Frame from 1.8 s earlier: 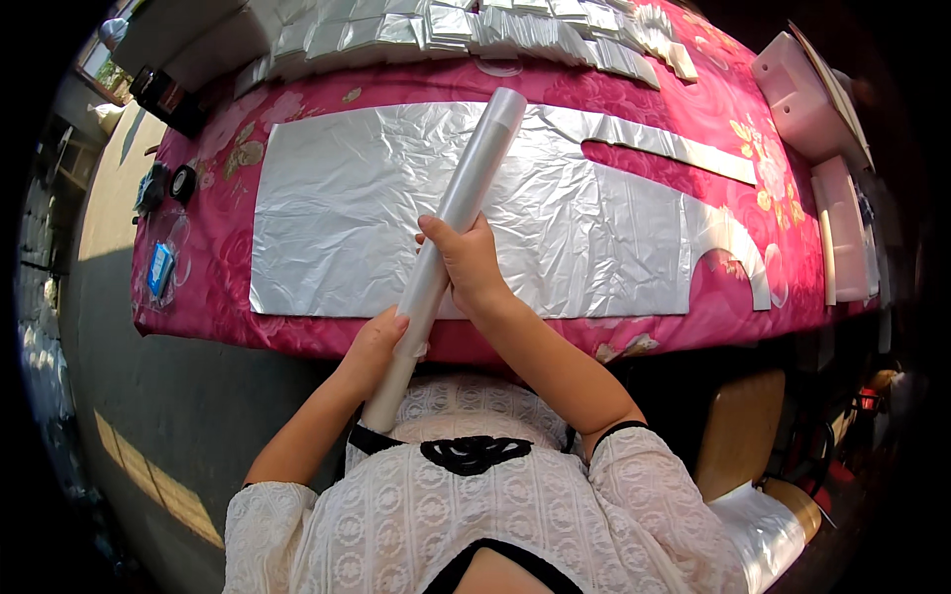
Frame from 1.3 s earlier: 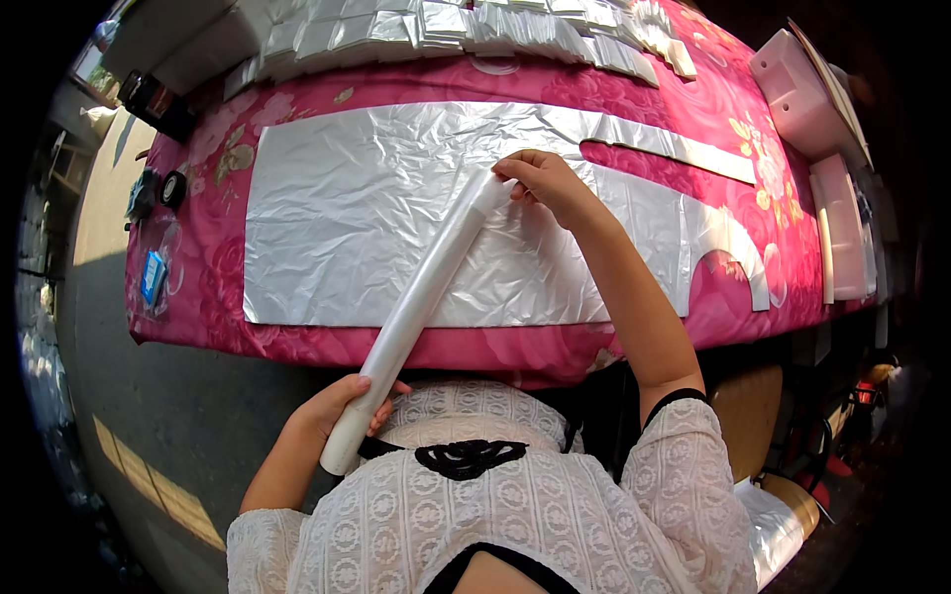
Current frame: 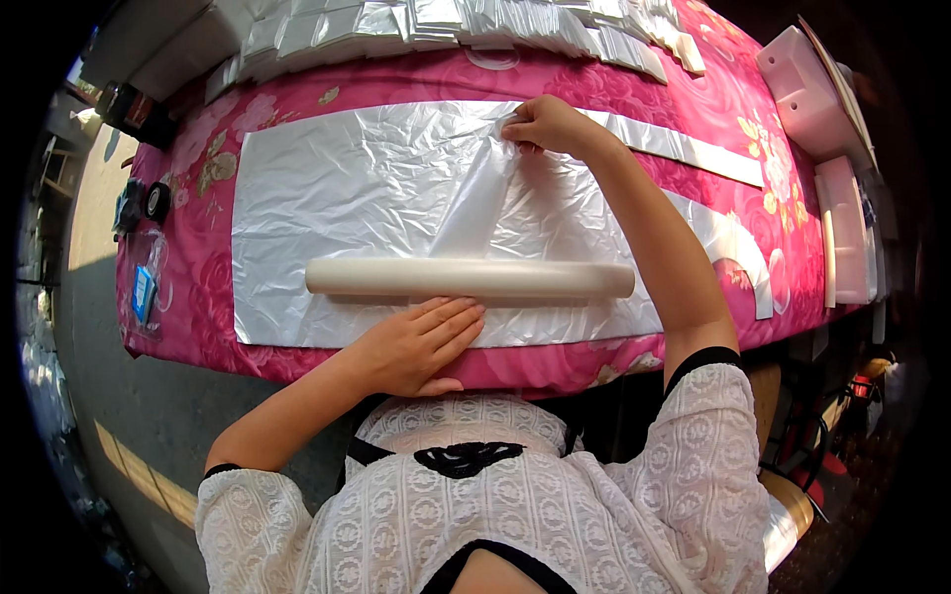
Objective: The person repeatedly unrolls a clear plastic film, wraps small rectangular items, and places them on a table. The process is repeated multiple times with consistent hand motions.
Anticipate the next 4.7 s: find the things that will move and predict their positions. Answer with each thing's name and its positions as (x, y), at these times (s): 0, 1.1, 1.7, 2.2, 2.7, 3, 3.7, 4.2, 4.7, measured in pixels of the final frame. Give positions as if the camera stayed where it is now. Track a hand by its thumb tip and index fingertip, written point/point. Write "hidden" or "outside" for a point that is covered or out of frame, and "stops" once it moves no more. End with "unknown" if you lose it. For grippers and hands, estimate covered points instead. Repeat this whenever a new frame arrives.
white rolling tube: (470, 278) (519, 280) (503, 156) (504, 180) stops
thin translucent plastic apron: (475, 208) (476, 223) (467, 232) (466, 240) (465, 244) (468, 248) (470, 261) (469, 265) (476, 217)
left hand: (456, 384)/(474, 322) (475, 390)/(486, 328) (479, 377)/(496, 341) (474, 385)/(494, 334) (470, 385)/(497, 321) (460, 372)/(480, 321) (446, 372)/(464, 363) (447, 349)/(468, 288) (446, 275)/(433, 225)
right hand: (503, 135)/(510, 141) (545, 288)/(532, 248) (507, 169)/(496, 135) (490, 271)/(487, 225) (511, 306)/(511, 267) (518, 297)/(519, 257) (498, 301)/(472, 281) (495, 304)/(474, 288) (487, 251)/(496, 264)

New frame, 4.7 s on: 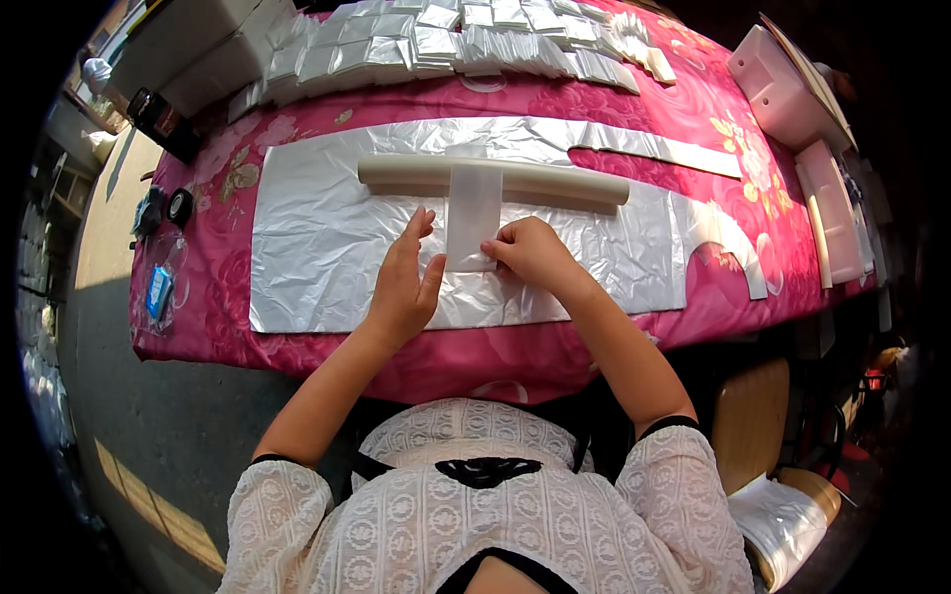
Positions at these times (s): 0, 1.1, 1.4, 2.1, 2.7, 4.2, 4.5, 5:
white rolling tube: (505, 181) (505, 181) (505, 181) (505, 181) (505, 181) (505, 181) (505, 181) (487, 212)
thin translucent plastic apron: (474, 217) (474, 223) (470, 288) (464, 261) (479, 257) (634, 80) stops
left hand: (449, 262)/(436, 219) (452, 268)/(464, 244) (452, 343)/(469, 310) (447, 265)/(409, 224) (508, 297)/(464, 221) (433, 331)/(444, 296) (425, 314)/(438, 283) (482, 298)/(473, 231)
right hand: (485, 246)/(494, 260) (503, 243)/(483, 225) (495, 315)/(481, 303) (485, 262)/(499, 279) (490, 268)/(499, 277) (644, 81)/(643, 84) (631, 82)/(645, 81) (555, 296)/(557, 246)

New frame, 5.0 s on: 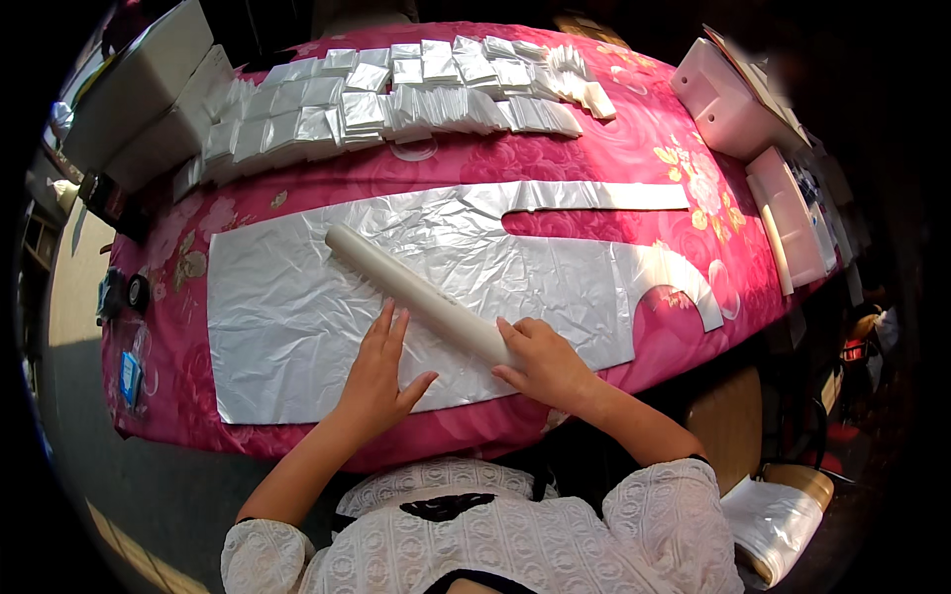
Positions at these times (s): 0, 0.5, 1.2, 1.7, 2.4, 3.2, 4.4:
white rolling tube: (423, 298) (487, 334) (496, 331) (493, 331) (496, 324) stops
thin translucent plastic apron: (453, 285) (453, 285) (508, 297) (466, 315) (420, 303) (416, 298) (421, 291)
left hand: (428, 380)/(412, 318) (499, 351)/(472, 283) (511, 363)/(487, 294) (511, 348)/(506, 317) (347, 368)/(347, 350) (455, 342)/(455, 303) unknown
right hand: (500, 367)/(498, 318) (645, 273)/(652, 253) (664, 273)/(667, 258) (541, 348)/(549, 332) (497, 429)/(529, 416) (504, 427)/(524, 419) (539, 173)/(527, 170)

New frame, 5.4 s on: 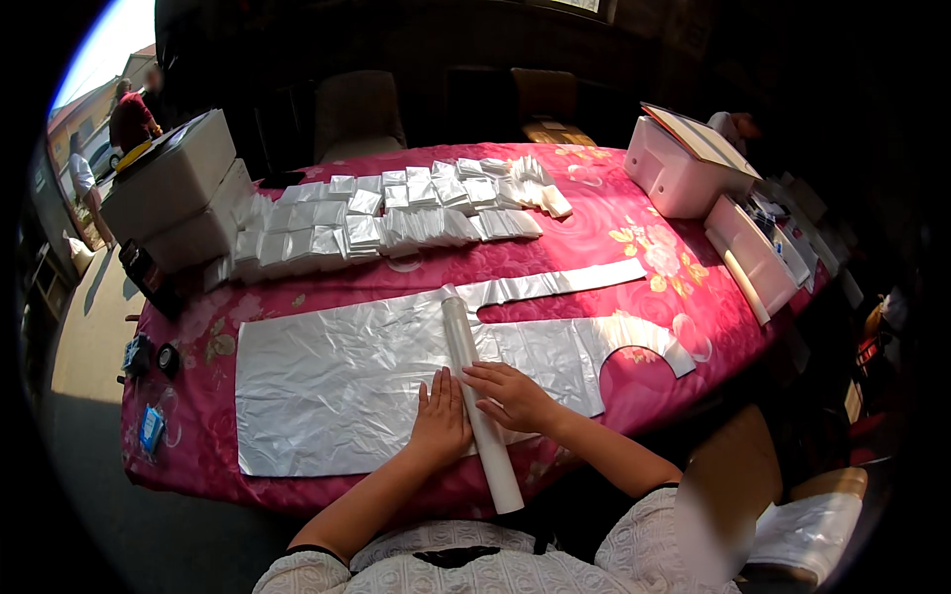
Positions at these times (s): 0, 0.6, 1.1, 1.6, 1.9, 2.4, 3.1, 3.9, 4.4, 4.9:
white rolling tube: (480, 401) (394, 414) (321, 429) (280, 442) (307, 403) (346, 376) (353, 384) (386, 397) (388, 475) (386, 482)
thin translucent plastic apron: (401, 379) (343, 382) (298, 385) (257, 395) (277, 350) (332, 334) (347, 340) (382, 360) (398, 435) (396, 441)
left hand: (470, 419)/(454, 379) (287, 404)/(282, 380) (288, 475)/(274, 445) (301, 512)/(272, 491) (290, 504)/(332, 477) (370, 480)/(370, 458) (377, 481)/(377, 462) (350, 445)/(391, 457) (375, 516)/(380, 526) (371, 523)/(378, 531)
right hand: (473, 407)/(460, 377) (356, 462)/(338, 456) (292, 448)/(275, 424) (236, 426)/(227, 401) (283, 371)/(270, 351) (348, 376)/(357, 380) (371, 431)/(377, 428) (367, 464)/(384, 452) (352, 498)/(357, 479) (430, 344)/(433, 352)

